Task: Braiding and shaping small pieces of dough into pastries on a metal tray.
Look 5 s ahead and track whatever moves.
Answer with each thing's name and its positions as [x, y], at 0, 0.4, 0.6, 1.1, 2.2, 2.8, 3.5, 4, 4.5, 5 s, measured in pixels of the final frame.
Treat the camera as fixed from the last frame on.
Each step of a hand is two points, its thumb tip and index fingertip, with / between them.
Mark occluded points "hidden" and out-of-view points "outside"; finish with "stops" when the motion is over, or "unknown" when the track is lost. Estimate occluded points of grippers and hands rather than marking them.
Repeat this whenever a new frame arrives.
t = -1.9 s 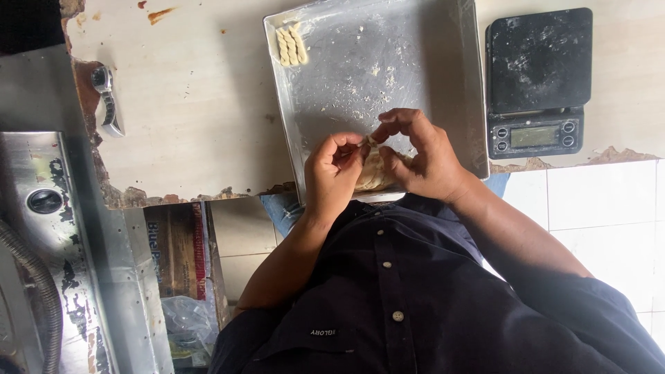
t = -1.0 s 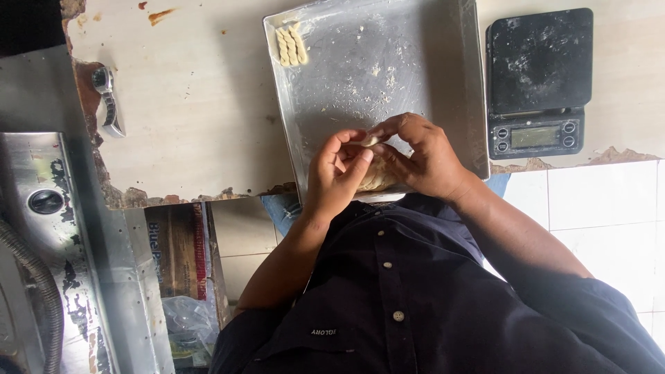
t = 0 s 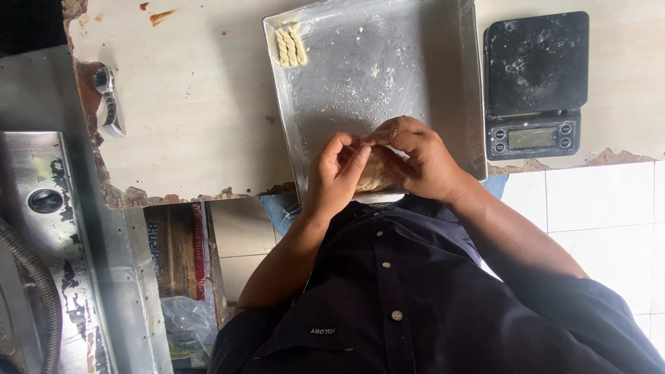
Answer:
left hand: [368, 148]/[363, 145] [367, 147]/[362, 139] [364, 147]/[364, 143] [362, 147]/[360, 141] [370, 149]/[366, 137] [365, 147]/[364, 138] [370, 149]/[366, 126] [368, 154]/[351, 117] [363, 150]/[352, 121] [369, 151]/[362, 118]
right hand: [372, 150]/[380, 151] [375, 148]/[388, 148] [374, 148]/[380, 141] [375, 140]/[379, 138] [380, 142]/[382, 140] [376, 143]/[376, 128] [381, 146]/[383, 120] [380, 149]/[381, 114] [377, 148]/[376, 130] [381, 146]/[383, 135]

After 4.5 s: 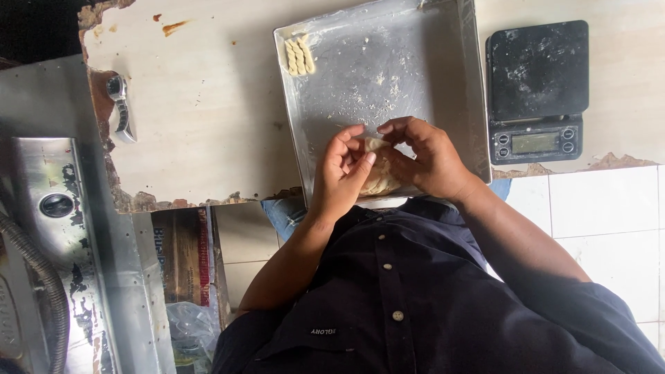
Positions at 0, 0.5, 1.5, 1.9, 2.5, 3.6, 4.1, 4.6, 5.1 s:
small piece of pale dough: [375, 144] [378, 145] [381, 151] [377, 153] [376, 161] [375, 151] stops
left hand: [368, 156]/[357, 127] [374, 157]/[367, 125] [372, 156]/[369, 148] [374, 157]/[374, 146] [376, 167]/[367, 133] [370, 159]/[367, 150] [367, 159]/[365, 149] [374, 158]/[370, 149] [378, 160]/[373, 148]
right hand: [382, 154]/[381, 136] [386, 152]/[387, 141] [378, 162]/[378, 150] [381, 160]/[382, 154] [379, 161]/[383, 152] [379, 155]/[395, 157] [379, 155]/[381, 147] [382, 156]/[392, 156] [386, 153]/[392, 153]

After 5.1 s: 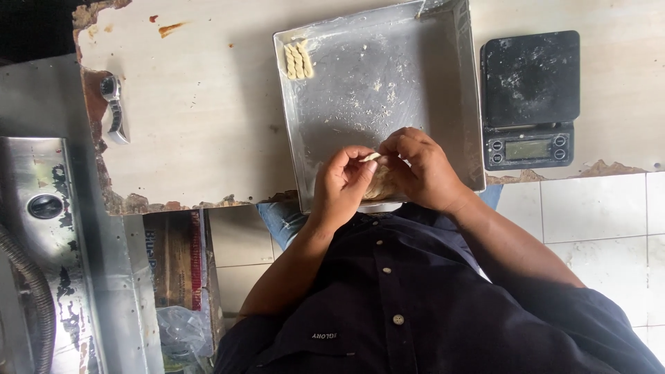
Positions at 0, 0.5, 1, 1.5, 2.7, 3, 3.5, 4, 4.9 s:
left hand: [374, 163]/[369, 152] [370, 161]/[369, 154] [375, 164]/[370, 149] [368, 164]/[365, 148] [366, 152]/[370, 145] [363, 155]/[364, 145] [358, 155]/[359, 147] [371, 163]/[369, 146] [371, 164]/[368, 141]
right hand: [382, 157]/[387, 157] [379, 160]/[397, 163] [384, 160]/[385, 126] [384, 156]/[386, 119] [376, 165]/[376, 162] [379, 162]/[383, 156] [370, 171]/[372, 167] [377, 160]/[379, 155] [376, 162]/[385, 155]

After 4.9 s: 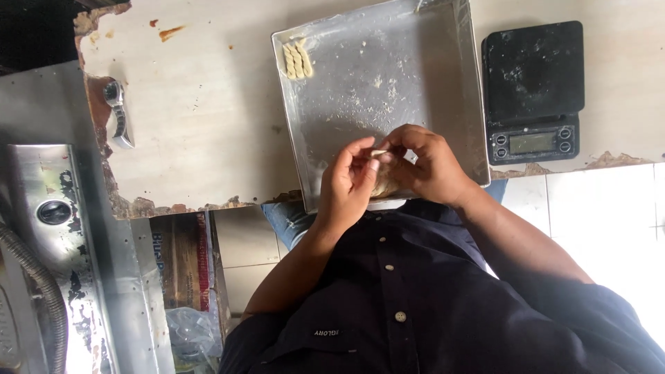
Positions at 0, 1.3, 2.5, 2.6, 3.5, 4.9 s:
left hand: [374, 162]/[371, 140] [371, 161]/[369, 151] stops
right hand: [379, 160]/[387, 153] [381, 156]/[382, 152] [385, 160]/[391, 117] [380, 163]/[384, 133] [382, 158]/[382, 147] [382, 158]/[377, 140]

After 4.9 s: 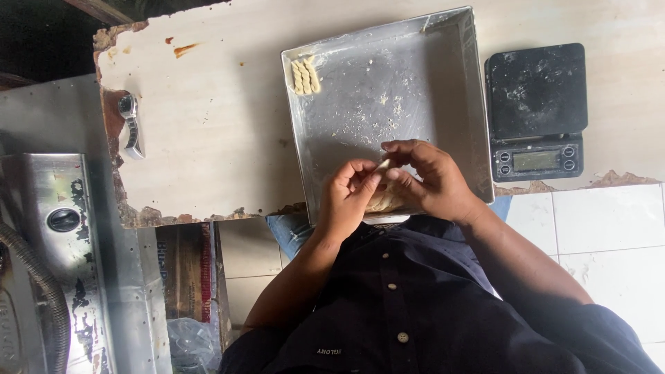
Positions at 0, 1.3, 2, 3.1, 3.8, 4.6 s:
right hand: [385, 172]/[380, 154] [383, 177]/[386, 164] [384, 173]/[386, 168] [383, 169]/[388, 166] [387, 169]/[394, 170] [386, 170]/[404, 172]

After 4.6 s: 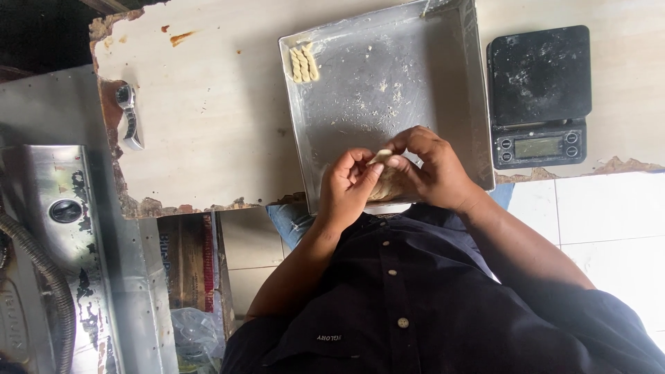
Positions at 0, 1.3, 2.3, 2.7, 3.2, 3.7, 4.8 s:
left hand: [378, 166]/[372, 158] [375, 170]/[374, 159] [333, 243]/[343, 128] [317, 130]/[364, 81] [323, 200]/[371, 106] [312, 141]/[355, 83] [300, 146]/[368, 117]
right hand: [387, 160]/[404, 162] [386, 177]/[390, 174] [322, 253]/[293, 171] [343, 200]/[324, 103] [324, 258]/[292, 170] [352, 187]/[338, 88] [315, 235]/[295, 142]

